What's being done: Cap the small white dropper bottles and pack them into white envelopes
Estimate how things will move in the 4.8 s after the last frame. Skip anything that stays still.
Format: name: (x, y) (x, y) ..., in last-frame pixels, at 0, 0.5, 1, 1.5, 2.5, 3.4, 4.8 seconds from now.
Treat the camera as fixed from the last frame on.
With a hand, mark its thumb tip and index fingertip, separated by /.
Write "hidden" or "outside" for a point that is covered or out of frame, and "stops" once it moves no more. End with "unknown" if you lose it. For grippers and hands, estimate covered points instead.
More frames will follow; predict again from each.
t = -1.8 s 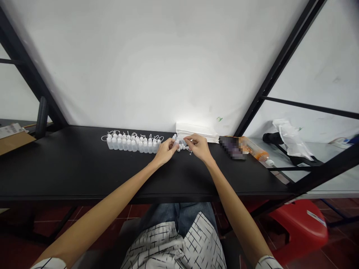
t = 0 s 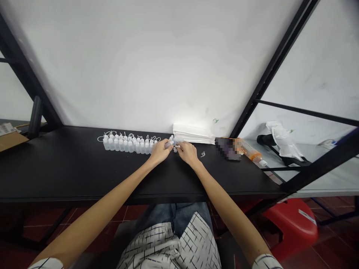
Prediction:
small translucent dropper bottle: (168, 144) (169, 145) (169, 143) (168, 142) (169, 146) (168, 151) (168, 152)
right hand: (178, 147)/(176, 145) (176, 152)/(176, 154) (179, 154)/(177, 155) (180, 153)/(178, 150) (177, 148)/(179, 152) (174, 149)/(174, 149) (172, 150)/(174, 153)

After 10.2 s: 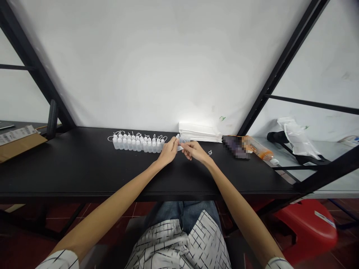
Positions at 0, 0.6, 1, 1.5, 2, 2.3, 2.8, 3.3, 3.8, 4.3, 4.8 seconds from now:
small translucent dropper bottle: (178, 149) (179, 143) (173, 144) (174, 145) (173, 143) (175, 146) stops
white dropper cap: (182, 148) (183, 140) (177, 141) (178, 143) (177, 139) (180, 146) stops
left hand: (178, 140)/(178, 146) (181, 140)/(180, 145) (177, 133)/(175, 141) (179, 136)/(177, 144) (178, 139)/(177, 142) (180, 144)/(178, 144) stops
right hand: (179, 144)/(184, 153) (184, 138)/(182, 148) (179, 146)/(178, 147) (179, 148)/(179, 148) (182, 144)/(185, 144) (184, 143)/(185, 142) (183, 142)/(184, 142) (184, 142)/(184, 142) (184, 142)/(185, 142) (183, 143)/(184, 142) (182, 143)/(182, 144)

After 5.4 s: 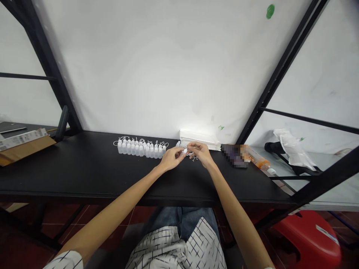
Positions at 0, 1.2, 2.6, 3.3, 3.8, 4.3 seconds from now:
small translucent dropper bottle: (182, 153) (111, 152) hidden (118, 151) stops
white dropper cap: (185, 151) (110, 147) hidden (117, 147) stops
small translucent dropper bottle: hidden (177, 147) (177, 147) (179, 148) (174, 155) (173, 159)
left hand: (185, 154)/(187, 152) (115, 151)/(111, 150) (134, 150)/(130, 157) (178, 155)/(173, 163) (178, 158)/(176, 158) (176, 161)/(172, 163)
right hand: (187, 147)/(188, 147) (189, 148)/(190, 155) (187, 145)/(187, 148) (178, 144)/(179, 146) (180, 147)/(179, 150) (209, 153)/(209, 155)

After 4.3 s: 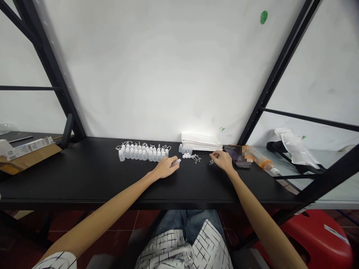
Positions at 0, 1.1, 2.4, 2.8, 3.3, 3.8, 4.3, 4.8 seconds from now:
left hand: (178, 164)/(174, 166) (178, 165)/(174, 167) (180, 167)/(178, 168) (183, 162)/(181, 165) (180, 163)/(179, 165) (183, 162)/(181, 166) (184, 160)/(184, 162) (183, 162)/(183, 154)
right hand: (210, 155)/(211, 157) (200, 152)/(201, 154) (195, 166)/(192, 165) (193, 162)/(192, 163) (185, 160)/(185, 159) (183, 160)/(182, 161) (183, 159)/(179, 158) (183, 159)/(181, 157)

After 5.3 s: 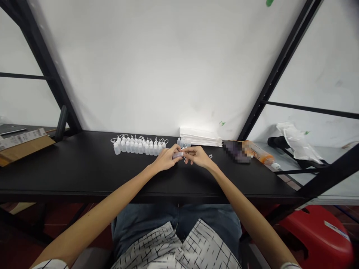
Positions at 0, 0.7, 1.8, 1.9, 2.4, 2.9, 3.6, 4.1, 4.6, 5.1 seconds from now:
left hand: (182, 157)/(181, 152) (181, 154)/(183, 152) (182, 151)/(183, 145) (182, 151)/(182, 146) (181, 151)/(182, 149) (181, 153)/(183, 149) (183, 150)/(185, 149) (182, 153)/(184, 152) stops
right hand: (182, 155)/(179, 154) (183, 152)/(181, 150) (184, 150)/(184, 148) (183, 150)/(184, 148) (183, 150)/(182, 149) stops

